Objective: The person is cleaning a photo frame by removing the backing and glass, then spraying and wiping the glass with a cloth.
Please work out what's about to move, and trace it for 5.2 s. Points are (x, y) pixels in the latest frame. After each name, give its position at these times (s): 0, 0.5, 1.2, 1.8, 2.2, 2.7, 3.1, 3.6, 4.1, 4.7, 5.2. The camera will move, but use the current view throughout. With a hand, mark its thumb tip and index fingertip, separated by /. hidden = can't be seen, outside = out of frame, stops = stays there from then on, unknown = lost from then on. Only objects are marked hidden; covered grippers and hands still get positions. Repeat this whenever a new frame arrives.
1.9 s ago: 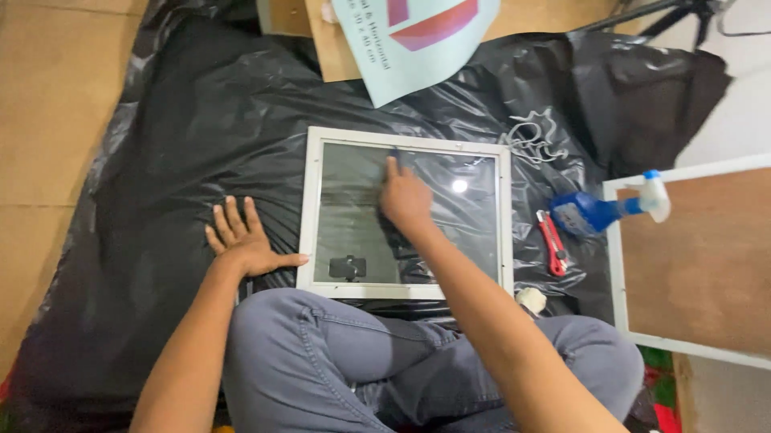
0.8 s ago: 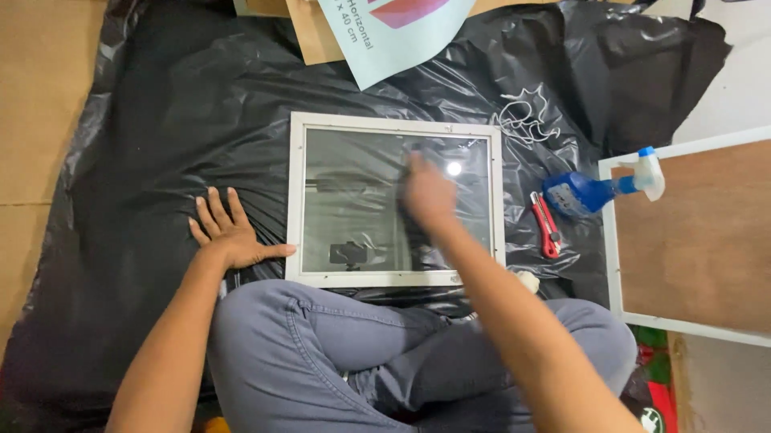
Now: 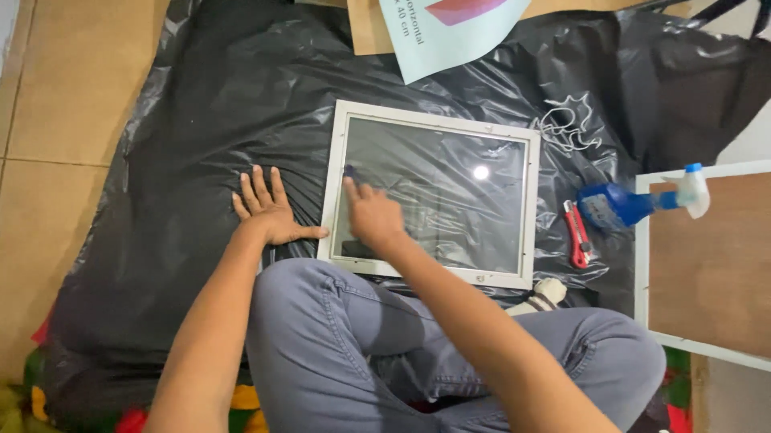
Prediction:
dark blue cloth: (353, 184) (499, 216) (451, 207) (504, 220) (448, 222) (368, 207) (351, 243) (395, 246) (479, 245) (503, 249) (520, 253)
right hand: (358, 212)/(350, 178) (505, 208)/(525, 191) (455, 200)/(452, 175) (511, 219)/(509, 193) (454, 210)/(444, 188) (375, 212)/(361, 203) (363, 257)/(343, 252) (413, 252)/(387, 254) (498, 254)/(470, 249) (523, 261)/(494, 256) (556, 268)/(524, 261)

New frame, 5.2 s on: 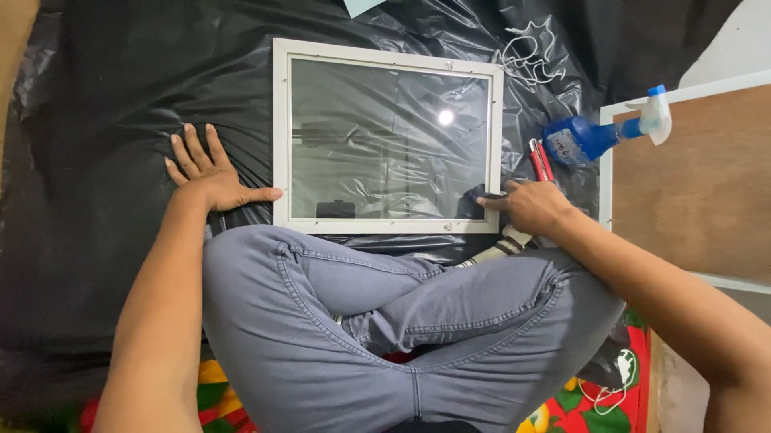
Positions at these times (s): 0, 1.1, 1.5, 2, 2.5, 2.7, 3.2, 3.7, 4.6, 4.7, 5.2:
dark blue cloth: (479, 200) (309, 154) (456, 169) (298, 196) (308, 118) (302, 153) (302, 165) (302, 168) (419, 149) (431, 148) (446, 162)
left hand: (273, 195)/(210, 125) (274, 196)/(207, 123) (273, 195)/(208, 124) (278, 197)/(207, 127) (282, 196)/(212, 126) (281, 197)/(213, 128) (282, 196)/(211, 127) (278, 176)/(208, 128) (279, 196)/(204, 126) (279, 194)/(204, 124) (345, 153)/(318, 96)
right hand: (516, 211)/(484, 207) (314, 184)/(306, 154) (459, 146)/(476, 129) (307, 213)/(298, 207) (311, 136)/(306, 125) (318, 170)/(298, 157) (321, 181)/(298, 169) (319, 180)/(292, 171) (418, 139)/(415, 122) (423, 144)/(429, 125) (478, 148)/(481, 131)

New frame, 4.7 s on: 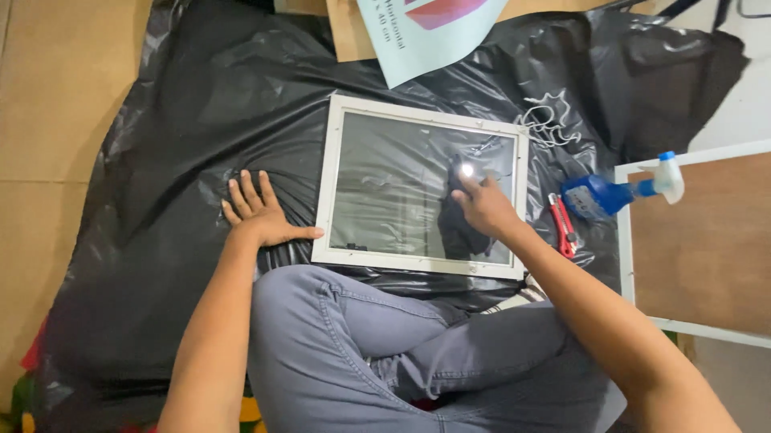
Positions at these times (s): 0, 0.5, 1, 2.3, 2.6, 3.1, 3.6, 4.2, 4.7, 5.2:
dark blue cloth: (461, 196) (476, 210) (437, 211) (432, 201) (346, 215) (485, 208) (440, 215) (479, 215) (384, 209) (430, 196)
left hand: (319, 234)/(261, 172) (381, 199)/(360, 149) (443, 218)/(422, 210) (438, 214)/(427, 189) (346, 231)/(332, 196) (500, 224)/(481, 195) (445, 227)/(425, 214) (478, 232)/(466, 207) (379, 208)/(372, 199) (427, 213)/(427, 202)
right hand: (454, 192)/(460, 175) (507, 197)/(510, 181) (527, 188)/(526, 170) (534, 186)/(533, 174) (531, 185)/(529, 173) (532, 186)/(531, 174) (539, 183)/(536, 172) (539, 183)/(534, 171) (545, 174)/(539, 165) (543, 176)/(536, 167)

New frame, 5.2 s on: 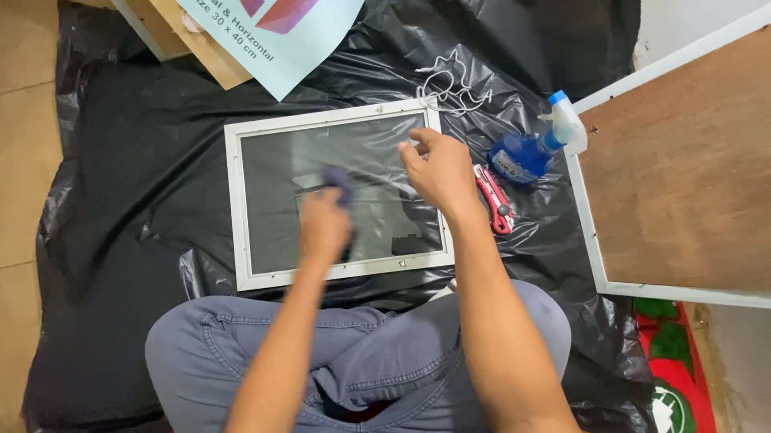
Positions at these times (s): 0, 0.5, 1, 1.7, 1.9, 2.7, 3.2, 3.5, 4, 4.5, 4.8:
dark blue cloth: (339, 192) (304, 172) (270, 152) (271, 156) (296, 149) (344, 142) (365, 150) (407, 129) (422, 213) (404, 133) (420, 206)
left hand: (339, 210)/(339, 199) (429, 210)/(424, 205) (283, 164)/(275, 164) (281, 172)/(268, 161) (307, 164)/(298, 150) (341, 163)/(346, 137) (365, 173)/(372, 146) (401, 147)/(412, 124) (415, 226)/(437, 218) (396, 150)/(417, 133) (416, 224)/(443, 215)
right hand: (406, 148)/(413, 137) (393, 179)/(399, 163) (385, 179)/(392, 162) (426, 137)/(438, 124) (430, 138)/(441, 120) (426, 140)/(436, 127) (439, 127)/(436, 119) (478, 111)/(469, 96) (474, 104)/(464, 92) stops

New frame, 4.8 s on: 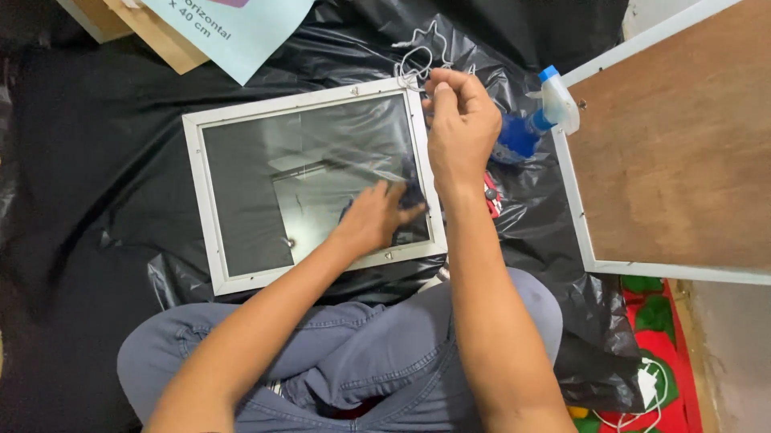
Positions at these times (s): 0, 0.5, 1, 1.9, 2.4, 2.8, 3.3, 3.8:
dark blue cloth: (399, 200) (392, 149) (376, 210) (351, 165) (344, 158) (345, 173) (336, 163) (330, 210)
left hand: (396, 219)/(424, 207) (399, 162)/(410, 153) (369, 231)/(394, 216) (352, 184)/(370, 172) (340, 174)/(357, 165) (338, 187)/(357, 176) (330, 179)/(349, 168) (323, 224)/(344, 214)
right hand: (442, 89)/(431, 77) (437, 91)/(425, 79) (403, 119)/(399, 117) (378, 157)/(385, 144) (376, 160)/(382, 146) (375, 163)/(381, 148) (374, 170)/(376, 157) (372, 175)/(373, 160)

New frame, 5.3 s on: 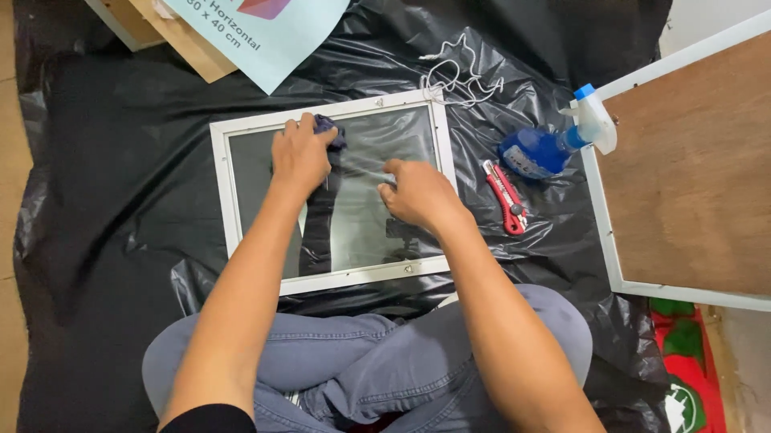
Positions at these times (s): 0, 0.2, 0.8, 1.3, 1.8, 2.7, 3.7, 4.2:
dark blue cloth: (328, 133) (324, 169) (321, 178) (323, 219) (318, 169) (306, 178) (279, 170) (294, 232)
left hand: (319, 143)/(334, 134) (318, 180)/(338, 171) (311, 187)/(331, 182) (314, 225)/(333, 217) (311, 175)/(329, 169) (295, 187)/(315, 180) (272, 166)/(289, 156) (292, 252)/(303, 242)
right hand: (387, 188)/(389, 173) (383, 190)/(386, 175) (380, 199)/(383, 183) (379, 203)/(383, 187) (379, 198)/(383, 184) (378, 200)/(382, 182) (373, 206)/(378, 188) (375, 205)/(380, 187)

